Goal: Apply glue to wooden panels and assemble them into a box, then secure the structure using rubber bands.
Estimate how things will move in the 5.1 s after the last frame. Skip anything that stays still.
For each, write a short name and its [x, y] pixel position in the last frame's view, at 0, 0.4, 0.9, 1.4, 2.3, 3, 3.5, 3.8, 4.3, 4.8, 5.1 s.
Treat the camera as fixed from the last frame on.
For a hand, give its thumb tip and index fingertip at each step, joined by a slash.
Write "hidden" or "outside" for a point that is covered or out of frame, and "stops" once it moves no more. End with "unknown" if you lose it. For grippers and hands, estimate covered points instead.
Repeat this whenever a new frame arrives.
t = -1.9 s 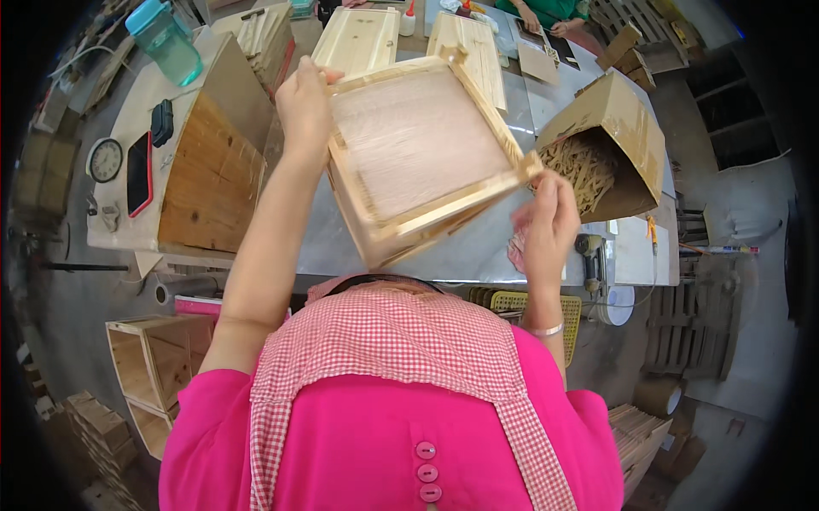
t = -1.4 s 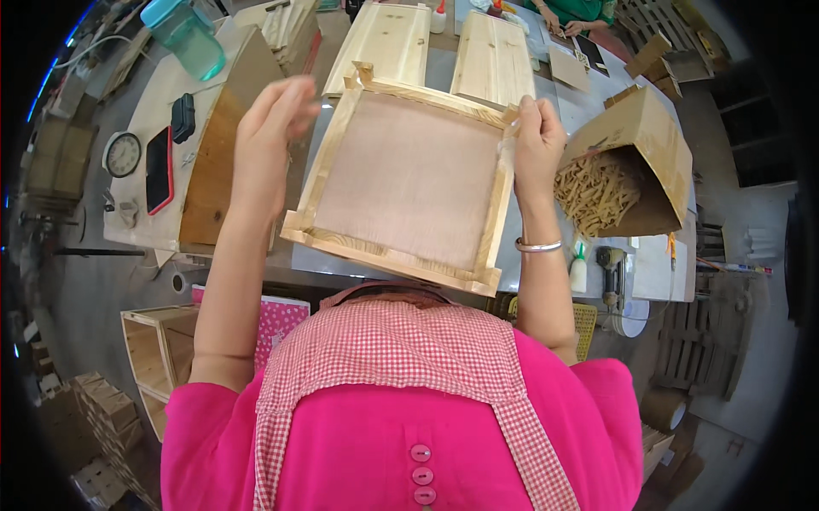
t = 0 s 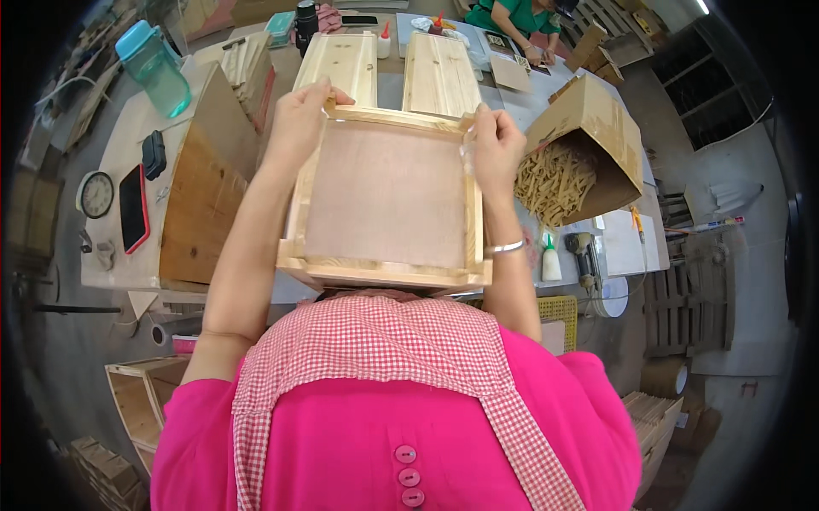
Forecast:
tan rubber band: hidden hidden hidden hidden hidden [480, 129] [407, 150] [400, 113] [397, 211] [398, 258] [401, 255]
left hand: [324, 83]/[342, 108] [326, 77]/[348, 101] [319, 79]/[340, 100] [328, 93]/[341, 107] [333, 79]/[352, 105] [469, 169]/[477, 123] [317, 169]/[296, 170] [295, 124]/[273, 129] [311, 302]/[300, 221] [309, 269]/[302, 247] [284, 181]/[284, 158]
right hand: [480, 104]/[475, 127] [492, 103]/[484, 125] [478, 100]/[468, 116] [522, 181]/[524, 179] [540, 179]/[543, 180] [496, 147]/[483, 143] [486, 168]/[518, 167] [516, 117]/[530, 135] [496, 293]/[520, 232] [483, 255]/[502, 250] [496, 193]/[491, 167]

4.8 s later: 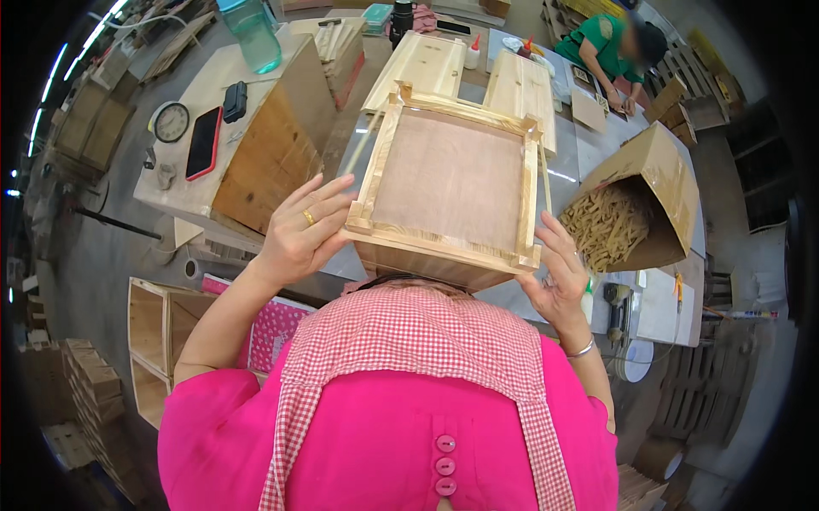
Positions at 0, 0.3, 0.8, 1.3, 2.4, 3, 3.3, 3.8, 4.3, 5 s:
tapered wooden box: [448, 189] [448, 189] [448, 185] [443, 184] [441, 191] [388, 182] [369, 200] [463, 182] [444, 159] [419, 161]
tan rubber band: [438, 253] [442, 251] [442, 251] [439, 258] hidden hidden hidden [361, 228] hidden hidden
tan rubber band: hidden hidden hidden hidden hidden [428, 274] [416, 287] [584, 134] hidden hidden
left hand: [351, 234]/[351, 213] [351, 150]/[356, 132] [383, 132]/[386, 117] [372, 144]/[378, 125] [404, 92]/[389, 69] [448, 251]/[462, 213] [386, 193]/[355, 153] [374, 243]/[361, 229] [407, 260]/[413, 261] [335, 132]/[342, 130]
right hand: [516, 268]/[535, 268] [543, 213]/[545, 189] [528, 169]/[525, 142] [522, 167]/[512, 155] [545, 136]/[531, 153] [471, 229]/[461, 238] [477, 208]/[469, 222] [588, 145]/[588, 152] [467, 230]/[474, 201] [520, 123]/[513, 105]

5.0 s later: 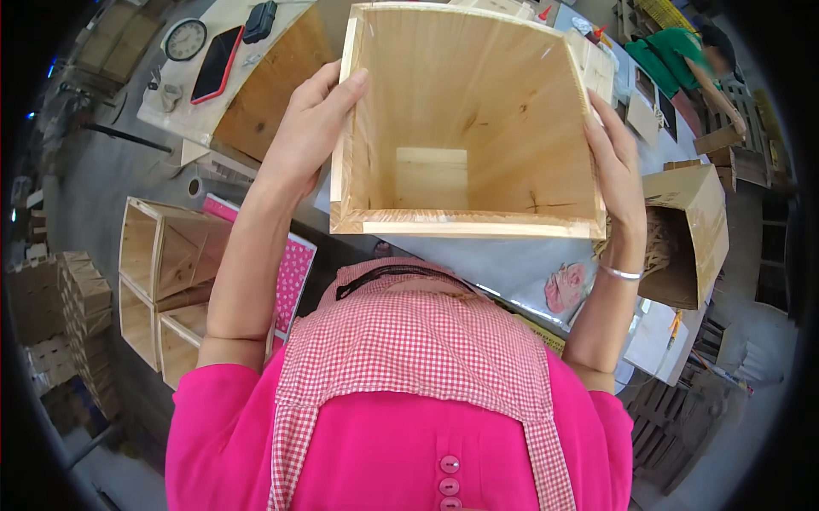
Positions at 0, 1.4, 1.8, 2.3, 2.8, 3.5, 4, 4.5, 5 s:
tapered wooden box: [463, 128] [440, 147] [425, 148] [455, 152] [445, 138] [476, 149] [472, 140] [461, 138] [512, 164]
tan rubber band: hidden [409, 143] [401, 129] [334, 141] hidden hidden hidden hidden hidden
left hand: [367, 72]/[377, 70] [400, 23]/[396, 31] [390, 15]/[395, 23] [309, 146]/[350, 139] [324, 86]/[346, 69] [394, 98]/[384, 54] [395, 6]/[396, 19] [372, 9]/[378, 20] [547, 258]/[603, 181]
right hand: [589, 119]/[585, 95] [396, 42]/[422, 13] [398, 39]/[420, 6] [384, 29]/[409, 16] [404, 221]/[369, 163] [403, 271]/[361, 237] [598, 100]/[591, 86] [588, 93]/[582, 79] [573, 253]/[586, 226]

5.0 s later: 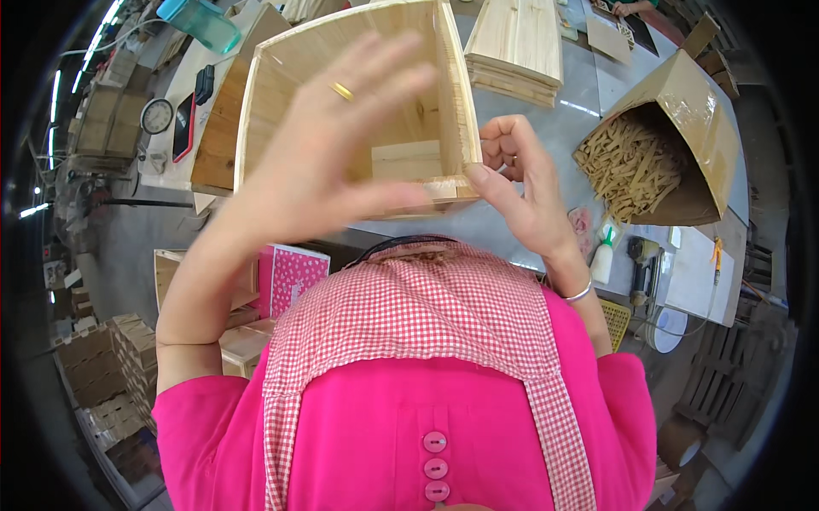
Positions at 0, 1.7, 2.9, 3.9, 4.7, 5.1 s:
tapered wooden box: [358, 115] [395, 150] [355, 132] [415, 110] [427, 125] [437, 121]
tan rubber band: hidden hidden [462, 127] [508, 162] [442, 185] [442, 184]
tan rubber band: hidden hidden [280, 55] hidden [419, 125] [444, 125]
pink cloth rag: [580, 230] [580, 230] [455, 171] [567, 216] stops
left hand: [412, 183]/[425, 81] [461, 175]/[455, 124] [256, 101]/[241, 77] [421, 204]/[393, 120] [445, 245]/[406, 156] [467, 248]/[444, 159]
right hand: [469, 173]/[487, 142] [459, 119]/[445, 136] [461, 160]/[461, 152] [520, 172]/[519, 166] [446, 156]/[446, 165] [446, 148]/[450, 157]

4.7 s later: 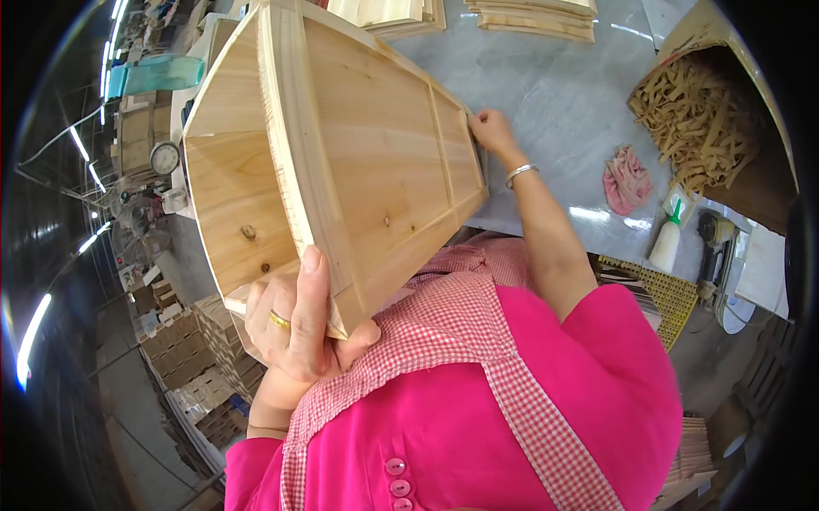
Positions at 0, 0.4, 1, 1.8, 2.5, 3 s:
tapered wooden box: [339, 172] [358, 155] [378, 180] [342, 154] [264, 204] [353, 131]
tan rubber band: [326, 179] [371, 156] [376, 180] hidden hidden hidden
left hand: [387, 325]/[305, 244] [423, 318]/[356, 231] [428, 313]/[350, 225] [427, 303]/[361, 224] [161, 178]/[160, 147] [223, 73]/[234, 78]
right hand: [475, 117]/[478, 126] [472, 107]/[482, 116] [492, 184]/[496, 181] [500, 102]/[499, 85] [527, 36]/outside outside

